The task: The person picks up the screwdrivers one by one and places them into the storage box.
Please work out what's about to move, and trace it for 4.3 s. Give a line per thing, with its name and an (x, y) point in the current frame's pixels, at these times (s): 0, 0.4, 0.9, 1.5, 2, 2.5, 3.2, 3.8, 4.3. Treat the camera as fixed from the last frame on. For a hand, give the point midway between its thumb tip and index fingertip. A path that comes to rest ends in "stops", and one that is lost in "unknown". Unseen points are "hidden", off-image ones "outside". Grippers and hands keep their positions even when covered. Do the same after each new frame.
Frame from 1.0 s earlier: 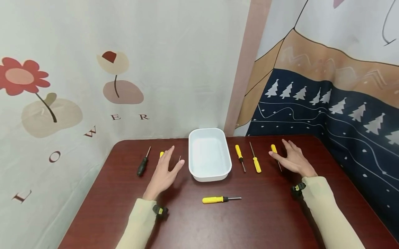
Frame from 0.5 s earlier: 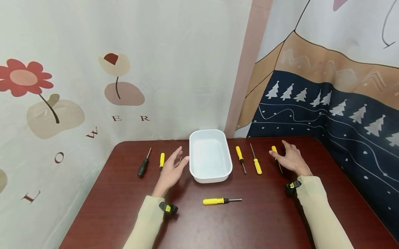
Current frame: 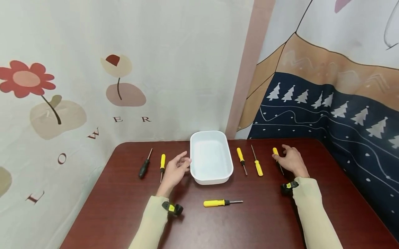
yellow screwdriver with black collar: (277, 158) (277, 158) (277, 157) (277, 157) (276, 155) (271, 153) (265, 151) (255, 150) (251, 149)
right hand: (274, 151) (274, 154) (274, 155) (274, 156) (271, 154) (266, 151) (260, 148) (251, 147) (246, 146)

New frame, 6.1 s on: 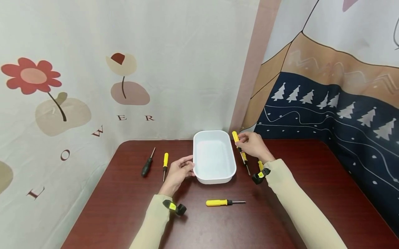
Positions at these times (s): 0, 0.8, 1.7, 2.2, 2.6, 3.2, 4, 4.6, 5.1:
yellow screwdriver with black collar: (238, 144) (230, 143) (222, 143) (218, 145) (215, 146) (210, 147) (205, 149) (203, 150) (201, 152)
right hand: (232, 140) (224, 140) (215, 140) (211, 141) (208, 143) (205, 145) (200, 148) (198, 150) (196, 151)

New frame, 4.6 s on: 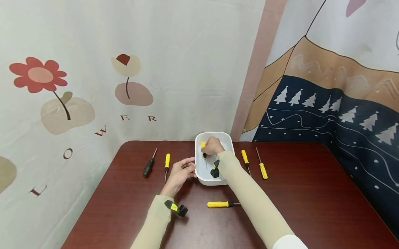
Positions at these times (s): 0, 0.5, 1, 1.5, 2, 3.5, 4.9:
right hand: (199, 151) (197, 152) (197, 153) (197, 153) (196, 152) (198, 149) (216, 139)

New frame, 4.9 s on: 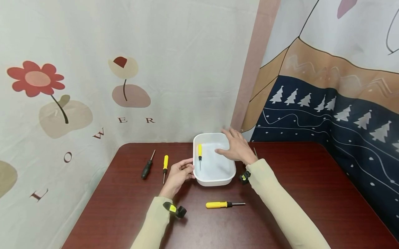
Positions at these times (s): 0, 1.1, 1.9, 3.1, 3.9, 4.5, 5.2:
all-yellow handled screwdriver: (255, 152) (255, 152) (255, 152) (257, 164) (256, 163) (257, 162) (251, 160)
right hand: (214, 140) (238, 142) (251, 152) (253, 161) (252, 161) (252, 161) (249, 157)

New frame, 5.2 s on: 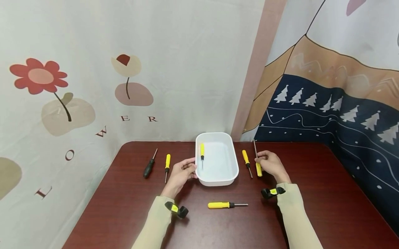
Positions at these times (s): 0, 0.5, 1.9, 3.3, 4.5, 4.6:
all-yellow handled screwdriver: (257, 161) (253, 158) (235, 153) (223, 151) (215, 153) (215, 153)
right hand: (252, 158) (247, 154) (228, 150) (216, 149) (209, 153) (208, 153)

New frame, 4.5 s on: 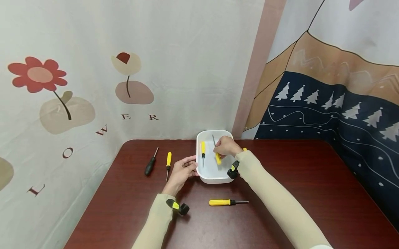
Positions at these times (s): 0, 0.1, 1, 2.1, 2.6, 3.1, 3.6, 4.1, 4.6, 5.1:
all-yellow handled screwdriver: (216, 151) (216, 151) (212, 154) (208, 158) (207, 159) stops
right hand: (210, 151) (209, 151) (206, 153) (203, 156) (201, 156) (200, 157) (200, 157) (199, 157) (197, 153) (198, 152)

